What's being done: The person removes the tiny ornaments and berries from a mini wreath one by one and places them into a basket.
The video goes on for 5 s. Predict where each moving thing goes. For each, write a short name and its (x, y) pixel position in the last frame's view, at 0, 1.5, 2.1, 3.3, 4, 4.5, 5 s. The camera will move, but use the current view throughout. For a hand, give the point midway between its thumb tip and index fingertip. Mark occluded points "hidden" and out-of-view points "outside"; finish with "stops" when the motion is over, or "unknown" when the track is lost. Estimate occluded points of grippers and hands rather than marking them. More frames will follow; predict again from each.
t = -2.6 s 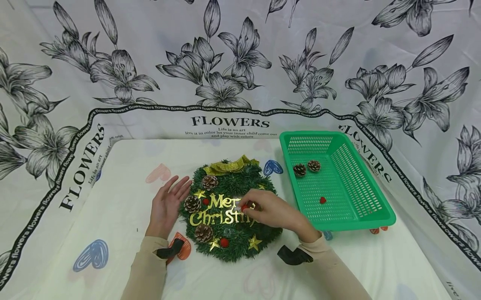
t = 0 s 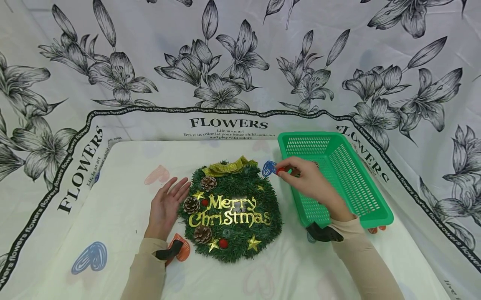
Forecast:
small red berry ball: (280, 170) (301, 159) (305, 160) (306, 163) (302, 169) (304, 187) (304, 187)
right hand: (272, 173) (292, 161) (298, 161) (299, 166) (296, 170) (295, 173) (295, 168)

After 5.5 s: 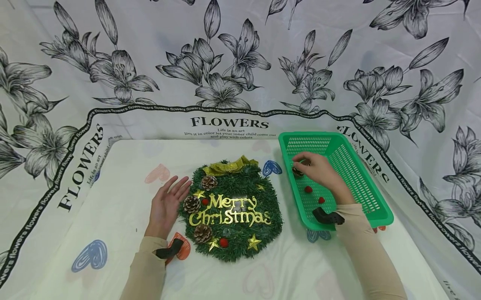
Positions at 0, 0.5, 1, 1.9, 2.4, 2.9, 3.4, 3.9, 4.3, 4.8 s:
right hand: (289, 163) (282, 163) (270, 170) (247, 194) (237, 204) (230, 213) (222, 223) (219, 230) (215, 238) (212, 243)

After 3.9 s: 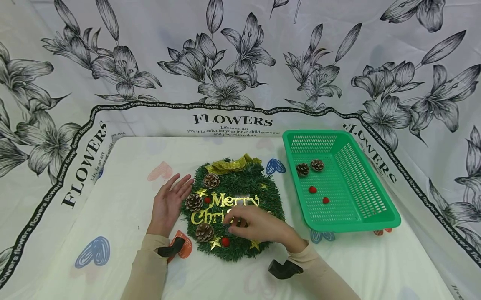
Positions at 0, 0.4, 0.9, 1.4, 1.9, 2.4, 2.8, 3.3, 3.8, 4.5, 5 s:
small red berry ball: (225, 242) (225, 242) (225, 242) (225, 241) (227, 242) (227, 243) (227, 242) (227, 241) (225, 240) (223, 235) (225, 231)
right hand: (220, 230) (216, 238) (214, 243) (213, 245) (216, 248) (217, 248) (217, 248) (217, 246) (216, 244) (213, 240) (215, 237)

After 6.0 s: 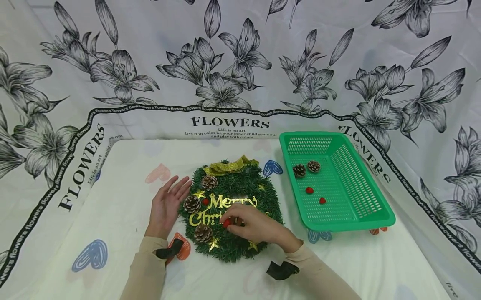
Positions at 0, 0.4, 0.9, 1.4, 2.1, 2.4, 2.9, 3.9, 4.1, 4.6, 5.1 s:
small red berry ball: (227, 223) (231, 215) (238, 209) (241, 205) (248, 197) (251, 193) (255, 187) (272, 173) (276, 169) (283, 161) (292, 156)
right hand: (218, 227) (222, 219) (227, 214) (231, 211) (238, 200) (242, 197) (245, 192) (262, 176) (265, 172) (274, 163) (283, 157)

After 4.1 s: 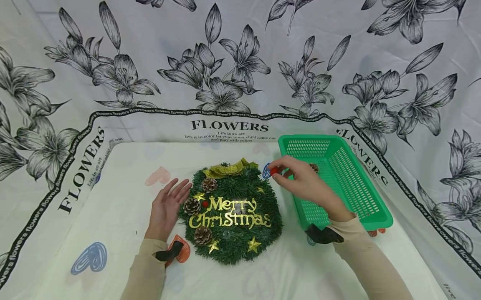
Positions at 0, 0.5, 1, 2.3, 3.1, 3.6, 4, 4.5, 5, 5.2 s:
small red berry ball: (275, 171) (282, 163) (291, 158) (312, 155) (313, 160) (313, 162) (311, 189) stops
right hand: (265, 174) (274, 165) (283, 159) (304, 156) (306, 161) (306, 163) (307, 162) (307, 159) (301, 152) (298, 149)

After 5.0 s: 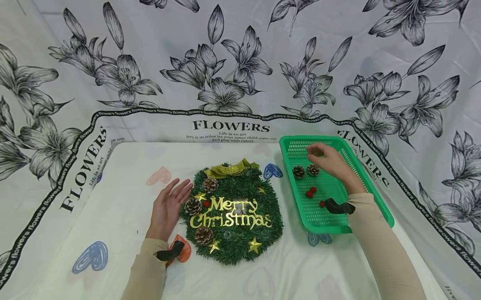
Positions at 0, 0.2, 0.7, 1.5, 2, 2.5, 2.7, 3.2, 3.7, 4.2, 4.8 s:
right hand: (302, 152) (299, 150) (285, 143) (254, 145) (240, 152) (229, 159) (225, 162) (214, 171) (209, 178) (206, 184) (202, 191)

